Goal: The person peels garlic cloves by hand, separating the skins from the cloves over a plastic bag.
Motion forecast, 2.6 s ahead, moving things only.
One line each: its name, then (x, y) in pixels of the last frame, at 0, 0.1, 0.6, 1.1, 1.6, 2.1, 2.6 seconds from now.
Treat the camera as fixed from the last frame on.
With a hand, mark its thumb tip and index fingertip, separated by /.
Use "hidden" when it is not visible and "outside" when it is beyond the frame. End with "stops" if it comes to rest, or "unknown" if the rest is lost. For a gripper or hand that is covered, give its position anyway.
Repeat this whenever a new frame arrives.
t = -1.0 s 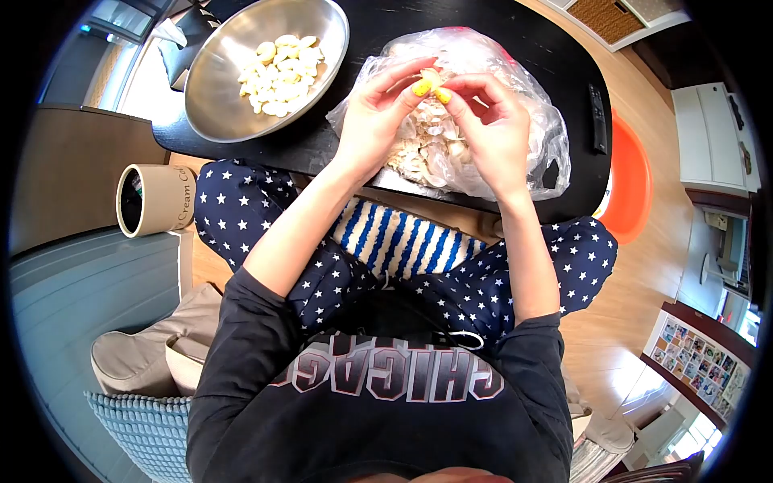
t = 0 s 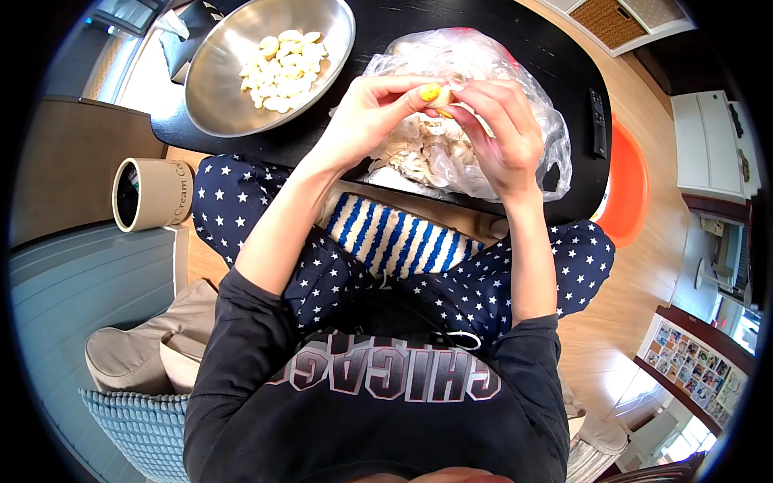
garlic clove: (441, 97) (441, 96) (450, 107) (448, 100) (447, 95) (450, 94) (423, 78)
left hand: (432, 94)/(445, 87) (431, 95)/(444, 88) (443, 109)/(452, 100) (438, 97)/(451, 88) (436, 95)/(450, 85) (435, 96)/(450, 86) (403, 74)/(416, 60)
right hand: (455, 109)/(459, 91) (455, 109)/(460, 90) (456, 120)/(460, 98) (459, 113)/(466, 96) (458, 107)/(461, 91) (459, 106)/(465, 94) (427, 124)/(433, 110)

